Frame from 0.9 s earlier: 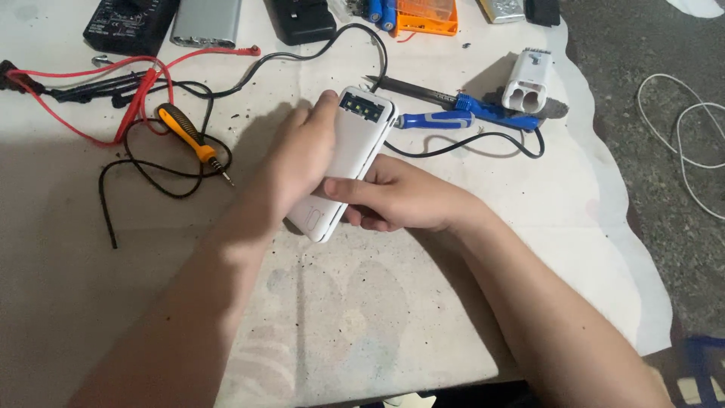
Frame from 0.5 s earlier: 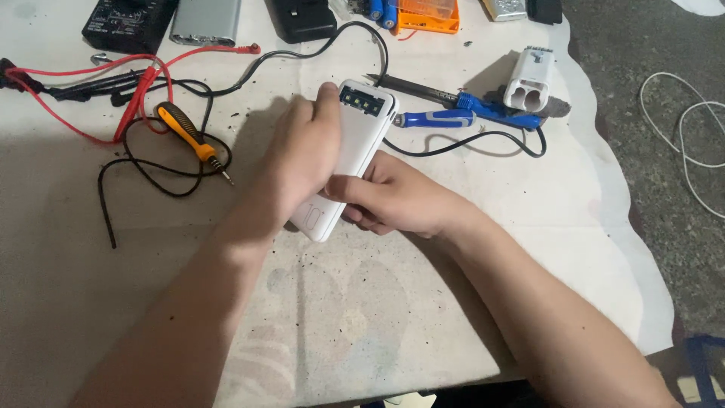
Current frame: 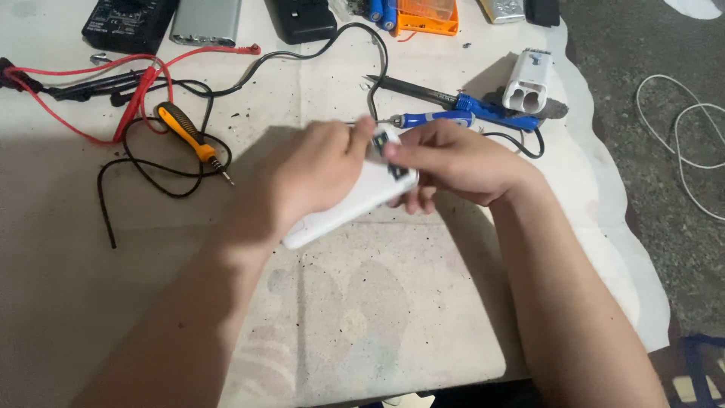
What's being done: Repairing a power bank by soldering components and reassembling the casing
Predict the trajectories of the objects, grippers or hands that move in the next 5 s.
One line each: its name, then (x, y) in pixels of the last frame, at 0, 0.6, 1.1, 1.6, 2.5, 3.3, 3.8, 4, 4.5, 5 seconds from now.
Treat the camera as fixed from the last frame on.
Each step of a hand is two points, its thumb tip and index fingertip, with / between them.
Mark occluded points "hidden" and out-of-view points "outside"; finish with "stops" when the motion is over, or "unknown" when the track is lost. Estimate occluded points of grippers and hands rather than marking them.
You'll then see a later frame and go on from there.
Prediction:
white power bank: (350, 190) (362, 199) (374, 210) (367, 185) (366, 204) (361, 221) stops
left hand: (367, 120)/(359, 181) (369, 170)/(360, 171) (365, 175)/(362, 132) (344, 181)/(320, 145) (356, 214)/(348, 172) (387, 221)/(366, 193) (386, 203)/(367, 199) (381, 190)/(369, 194) (365, 172)/(358, 183) (340, 126)/(330, 140)
right hand: (381, 149)/(385, 181) (387, 169)/(394, 170) (363, 170)/(365, 141) (371, 205)/(359, 148) (414, 226)/(385, 179) (407, 240)/(380, 189) (378, 146)/(391, 167) (380, 134)/(397, 168) (384, 142)/(402, 164) (380, 149)/(400, 168)

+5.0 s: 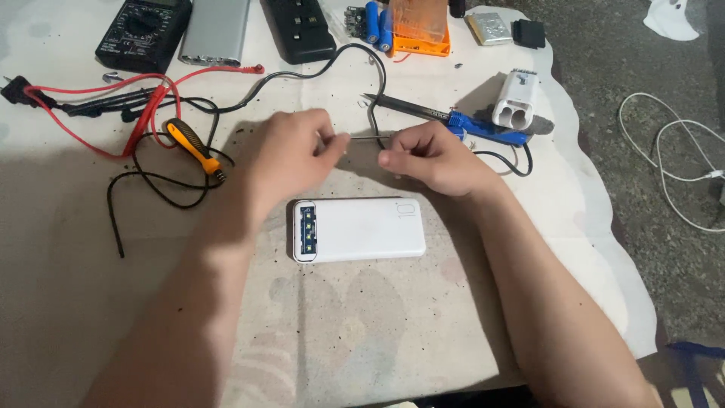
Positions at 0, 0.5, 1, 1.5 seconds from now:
white battery holder case: (515, 100) (515, 100) (499, 99) (439, 81)
flat gray metal pry tool: (535, 126) (535, 126) (539, 100) (544, 74)
left hand: (341, 139)/(331, 152) (326, 120)/(307, 135) (375, 211)/(355, 196) (366, 260)/(381, 208)
right hand: (379, 161)/(397, 178) (648, 46)/(610, 76) (500, 90)/(525, 132) (539, 78)/(550, 54)

